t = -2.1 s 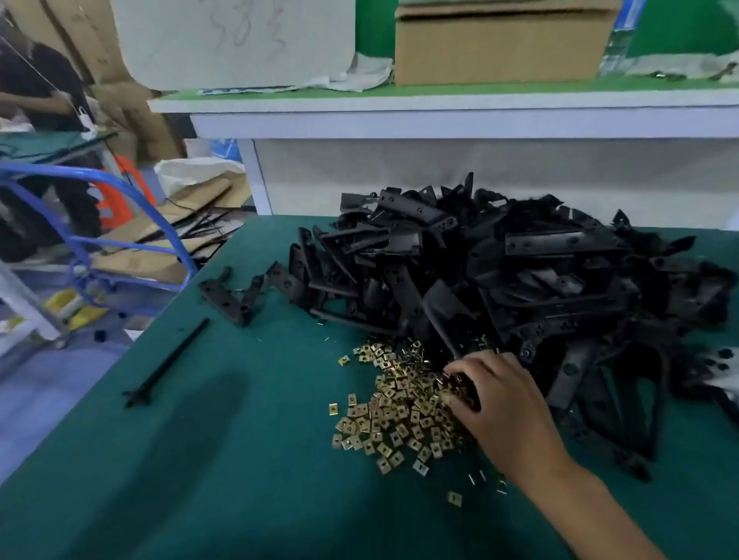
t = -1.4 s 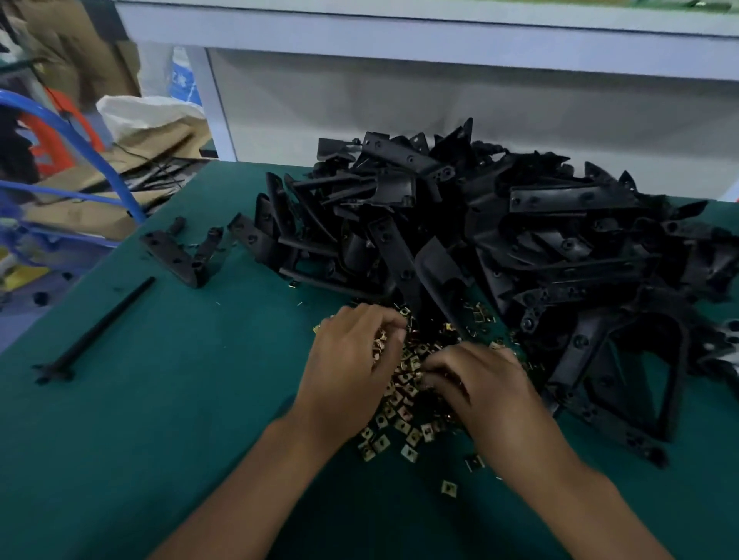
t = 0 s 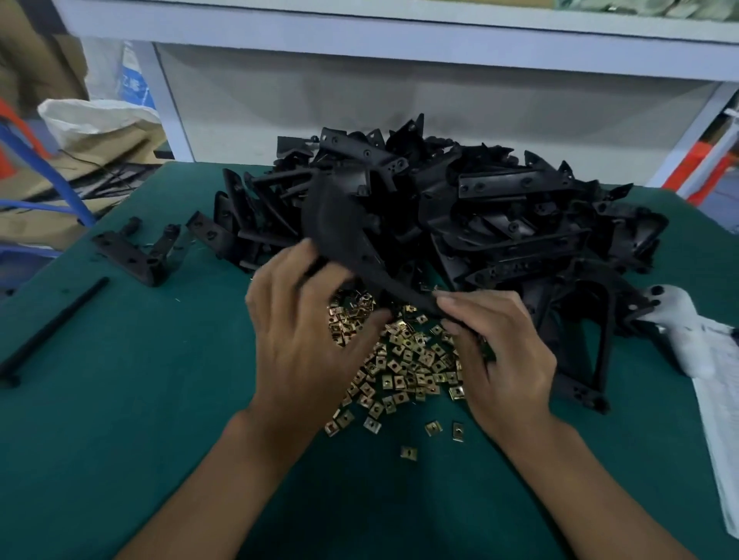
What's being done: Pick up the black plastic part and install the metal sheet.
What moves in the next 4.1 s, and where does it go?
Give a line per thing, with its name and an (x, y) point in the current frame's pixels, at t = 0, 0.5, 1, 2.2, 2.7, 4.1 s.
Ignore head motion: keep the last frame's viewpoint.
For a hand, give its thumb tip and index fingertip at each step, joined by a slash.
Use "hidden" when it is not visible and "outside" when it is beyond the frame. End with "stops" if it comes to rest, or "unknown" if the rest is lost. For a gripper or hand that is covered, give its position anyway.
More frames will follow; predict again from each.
black plastic bracket: (350, 245) (315, 335) (363, 377) (379, 397) (381, 401) (378, 405)
left hand: (381, 303)/(341, 262) (306, 276)/(329, 278) (365, 324)/(350, 303) (396, 346)/(390, 328) (403, 347)/(396, 327) (406, 350)/(400, 326)
right hand: (448, 312)/(446, 291) (389, 385)/(384, 340) (421, 355)/(409, 355) (429, 319)/(418, 308) (427, 318)/(421, 308) (424, 324)/(422, 323)

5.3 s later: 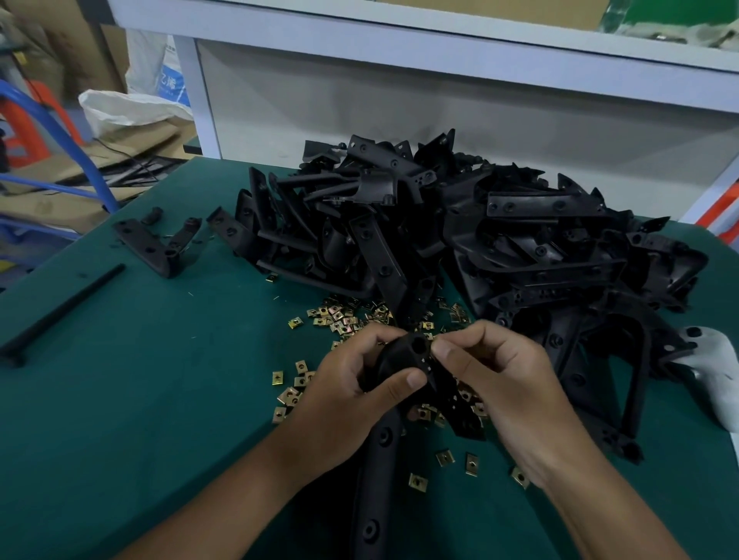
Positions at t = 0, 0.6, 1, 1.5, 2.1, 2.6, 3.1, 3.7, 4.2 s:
black plastic bracket: (387, 421) (380, 392) (372, 388) (371, 396) (371, 398) (368, 400) (363, 392) (417, 420) outside
brass metal clip: (430, 344) (403, 325) (394, 324) (393, 326) (398, 330) (397, 330) (382, 317) (429, 337) outside
brass metal clip: hidden hidden hidden (426, 325) (433, 345) (428, 346) (417, 344) (480, 368) outside
left hand: (426, 370)/(419, 350) (397, 340)/(396, 335) (395, 339)/(395, 335) (409, 354)/(397, 337) (422, 367)/(403, 337) (419, 366)/(402, 338) (409, 353)/(387, 327) (459, 374)/(437, 350) outside
right hand: (442, 345)/(434, 349) (455, 362)/(432, 331) (454, 346)/(438, 322) (449, 347)/(423, 327) (444, 346)/(438, 341) (437, 344)/(428, 347) (413, 369)/(416, 339) (475, 388)/(470, 350) outside

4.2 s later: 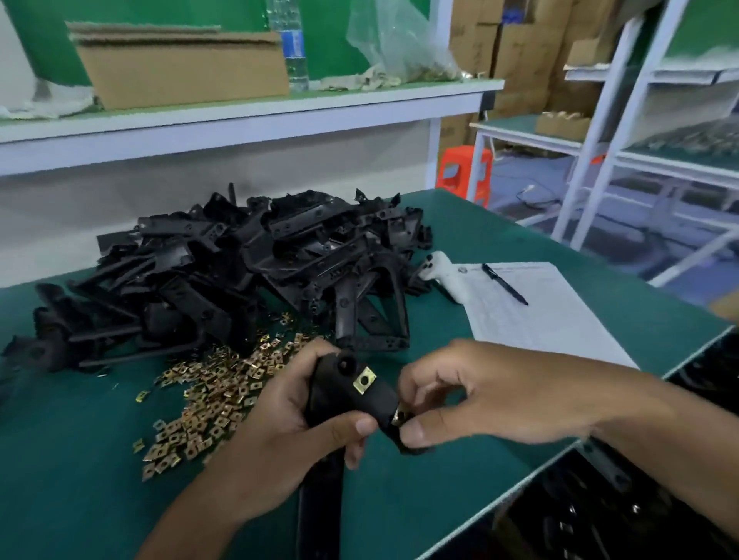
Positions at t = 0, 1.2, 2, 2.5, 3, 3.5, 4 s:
black plastic bracket: (329, 439) outside hidden hidden hidden hidden hidden
black plastic bracket: (348, 314) (348, 314) (348, 314) (346, 305) (303, 270) (222, 385) (245, 424)
brass metal clip: (364, 380) outside hidden hidden hidden hidden hidden
brass metal clip: (400, 416) outside hidden hidden hidden hidden hidden
left hand: (373, 414)/(354, 391) outside (473, 353)/(475, 357) (215, 359)/(233, 369) (231, 357)/(226, 336) (186, 345)/(160, 343) (239, 392)/(228, 367)
right hand: (391, 430)/(408, 433) outside unknown

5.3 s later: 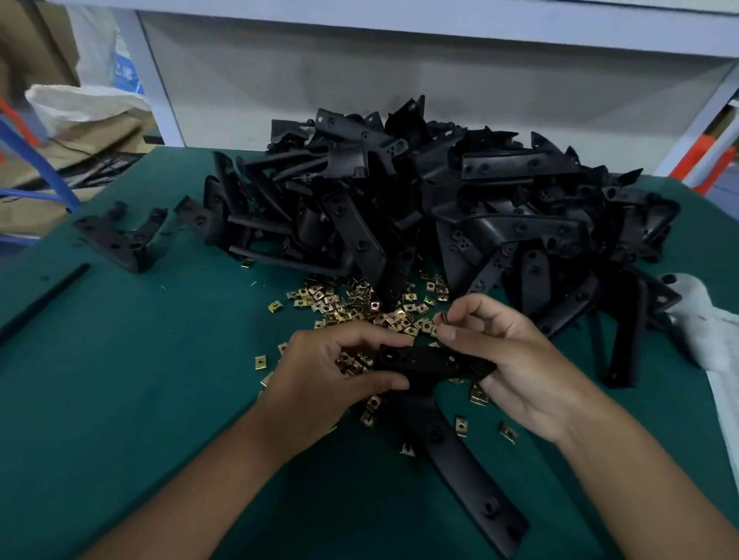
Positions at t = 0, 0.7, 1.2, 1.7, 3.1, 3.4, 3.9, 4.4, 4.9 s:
black plastic bracket: (425, 418) (410, 435) (395, 432) (388, 410) (373, 411) stops
brass metal clip: (440, 322) (419, 344) (423, 350) (401, 338) (378, 338) stops
left hand: (408, 380)/(410, 336) (409, 377)/(409, 328) (406, 371)/(414, 319) (397, 353)/(398, 314) (410, 371)/(398, 317) (412, 375)/(400, 317) (410, 371)/(396, 318) (407, 367)/(393, 314) (411, 368)/(395, 312)
right hand: (439, 336)/(450, 319) (427, 350)/(418, 336) (432, 351)/(427, 344) (432, 345)/(404, 328) (430, 346)/(425, 326) (429, 354)/(427, 328) (429, 335)/(432, 327) (428, 340)/(417, 334) (425, 348)/(420, 336)

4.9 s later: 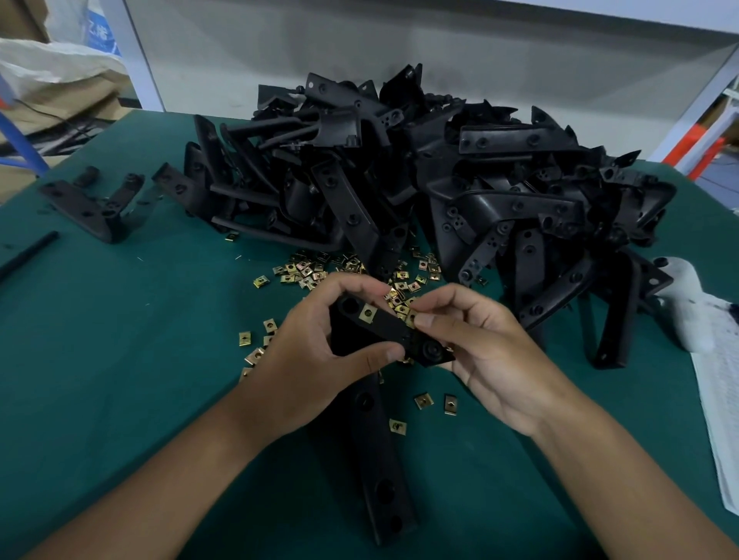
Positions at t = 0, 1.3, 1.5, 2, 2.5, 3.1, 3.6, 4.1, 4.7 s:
black plastic bracket: (364, 389) (361, 384) (362, 386) (364, 388) (360, 394) (514, 394) hidden hidden hidden
black plastic bracket: (530, 262) (530, 262) (530, 262) (530, 262) (530, 262) (530, 262) (530, 262) (530, 262) (524, 286)
brass metal clip: (368, 313) (364, 309) (365, 309) (366, 313) (367, 316) (476, 306) outside hidden hidden
brass metal clip: (411, 320) (416, 313) (414, 316) (413, 320) (409, 339) (546, 313) hidden hidden hidden
left hand: (402, 345)/(387, 287) (399, 340)/(386, 291) (402, 342)/(387, 291) (406, 342)/(389, 295) (403, 345)/(387, 300) (465, 330)/(458, 294) outside outside (384, 324)/(391, 318)
right hand: (417, 325)/(413, 312) (424, 306)/(415, 306) (422, 311)/(411, 311) (419, 316)/(416, 321) (417, 317)/(415, 332) (567, 346)/(565, 298) unknown

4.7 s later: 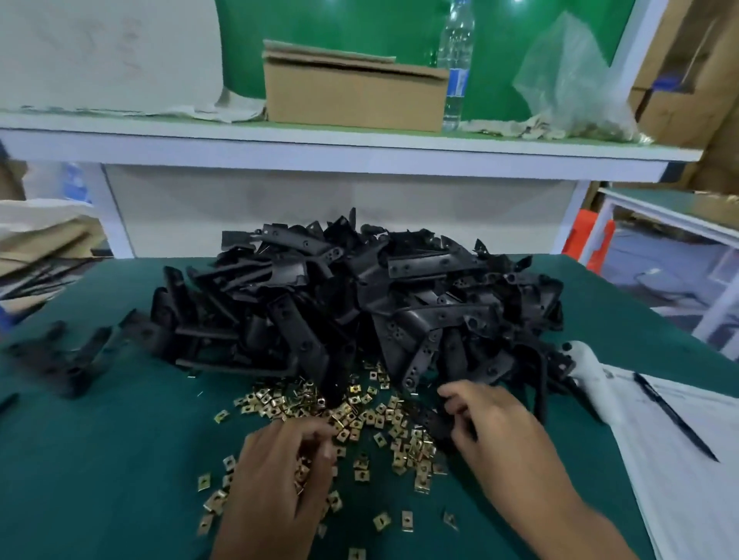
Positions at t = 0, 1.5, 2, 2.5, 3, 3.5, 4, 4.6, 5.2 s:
black plastic bracket: (456, 387) (335, 484) (342, 506) (355, 517) (361, 529) stops
brass metal clip: hidden hidden (390, 398) (378, 427) (370, 441) (369, 439) (368, 441) (368, 445) (365, 456)
left hand: (332, 449)/(339, 440) (340, 453)/(318, 430) (356, 467)/(350, 436) (360, 460)/(355, 396) (360, 474)/(351, 447) (362, 470)/(354, 439) (362, 473)/(356, 441) (360, 469)/(358, 435) (367, 469)/(357, 440)
right hand: (447, 428)/(434, 393) (387, 451)/(378, 440) (393, 397)/(384, 397) (382, 423)/(374, 413) (370, 435)/(365, 436) (368, 431)/(368, 438) (370, 438)/(370, 437) (373, 436)/(364, 436) (373, 442)/(366, 448)

